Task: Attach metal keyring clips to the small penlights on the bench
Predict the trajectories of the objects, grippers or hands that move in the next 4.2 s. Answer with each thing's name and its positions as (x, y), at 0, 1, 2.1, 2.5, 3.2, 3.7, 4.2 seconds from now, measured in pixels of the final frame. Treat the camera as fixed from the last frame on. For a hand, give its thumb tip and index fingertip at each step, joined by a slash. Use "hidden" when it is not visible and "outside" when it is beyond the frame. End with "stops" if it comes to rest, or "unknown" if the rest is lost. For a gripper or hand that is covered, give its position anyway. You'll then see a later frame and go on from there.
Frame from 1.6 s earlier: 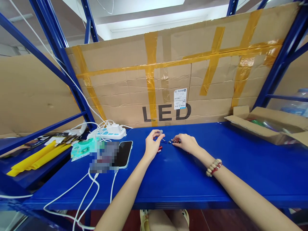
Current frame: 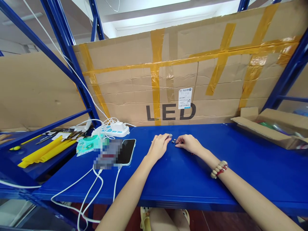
right hand: (176, 145)/(176, 144) (171, 136)/(170, 138) (175, 141)/(175, 142) (174, 135)/(171, 135) (171, 138)/(167, 139) (178, 140)/(177, 139) (178, 141)/(178, 142)

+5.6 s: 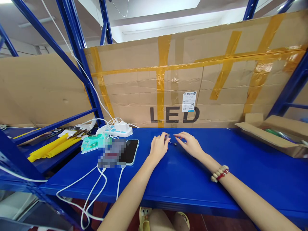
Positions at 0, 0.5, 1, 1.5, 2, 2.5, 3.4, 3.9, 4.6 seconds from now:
left hand: (169, 138)/(169, 137) (172, 140)/(174, 140) (176, 143)/(176, 143) (177, 144)/(176, 144) (177, 145)/(175, 144) (177, 145)/(175, 144) (176, 145)/(175, 144) (177, 145)/(175, 145) (170, 139)/(175, 137)
right hand: (177, 137)/(173, 136) (176, 145)/(174, 145) (178, 146)/(177, 146) (179, 147)/(176, 144) (180, 140)/(175, 139) (180, 139)/(176, 138) (179, 136)/(177, 138) stops

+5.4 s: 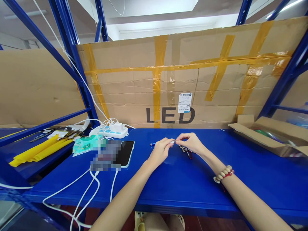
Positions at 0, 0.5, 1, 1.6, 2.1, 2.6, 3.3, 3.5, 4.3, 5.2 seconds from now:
metal keyring clip: (175, 141) (174, 141) (172, 140) (171, 138) (170, 136) (168, 135) (169, 136) (170, 138) (175, 138) (176, 143)
left hand: (172, 143)/(178, 142) (172, 143)/(177, 142) (168, 141)/(173, 141) (163, 134)/(165, 135) (168, 137)/(171, 138) (166, 136)/(169, 136) (166, 137)/(170, 137) (169, 139)/(172, 139) (173, 143)/(174, 140) (174, 144)/(177, 144)
right hand: (174, 141)/(176, 143) (173, 144)/(173, 145) (173, 140)/(173, 140) (175, 135)/(174, 133) (173, 137)/(171, 136) (173, 137)/(171, 134) (173, 138)/(170, 136) (173, 139)/(170, 138) (175, 137)/(176, 138) (175, 144)/(176, 144)

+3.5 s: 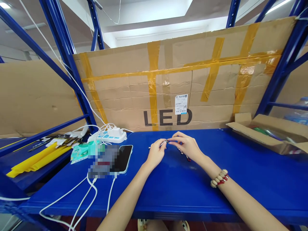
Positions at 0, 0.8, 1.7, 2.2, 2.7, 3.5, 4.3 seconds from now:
metal keyring clip: (167, 141) (171, 141) (173, 146) (171, 146) (171, 140) (178, 146) (178, 147)
left hand: (166, 142)/(169, 142) (170, 146)/(171, 142) (171, 147)/(174, 147) (170, 148)/(173, 148) (169, 145)/(172, 143) (166, 142)/(169, 143) (171, 148)/(170, 146)
right hand: (170, 142)/(168, 141) (172, 140)/(173, 141) (172, 147)/(173, 147) (169, 148)/(172, 150) (171, 140)/(172, 144) (179, 144)/(179, 145) (179, 144)/(181, 146)

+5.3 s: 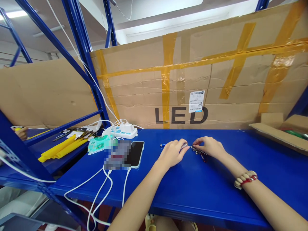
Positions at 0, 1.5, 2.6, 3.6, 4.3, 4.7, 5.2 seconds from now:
metal keyring clip: (192, 147) (190, 147) (184, 141) (186, 136) (187, 144) (189, 146) (187, 146)
left hand: (189, 147)/(187, 146) (186, 146)/(186, 145) (183, 144)/(184, 144) (179, 140)/(180, 143) (185, 145)/(187, 144) (186, 147)/(189, 148) (185, 147)/(186, 146)
right hand: (194, 145)/(193, 146) (190, 146)/(192, 147) (186, 141)/(185, 140) (187, 137)/(185, 138) (188, 146)/(188, 145) (188, 148)/(189, 147) (186, 146)/(188, 146)

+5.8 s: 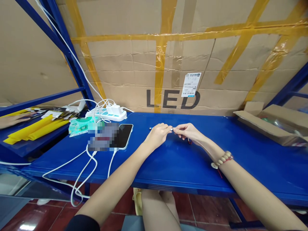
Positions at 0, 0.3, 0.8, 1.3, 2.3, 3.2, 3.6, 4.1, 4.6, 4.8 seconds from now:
right hand: (172, 131)/(174, 133) (172, 130)/(175, 133) (175, 127)/(175, 126) (174, 129)/(175, 130) (173, 126)/(171, 129) (174, 128)/(177, 135) (172, 128)/(178, 136) (174, 124)/(175, 128) (174, 128)/(175, 127) (174, 130)/(176, 129)

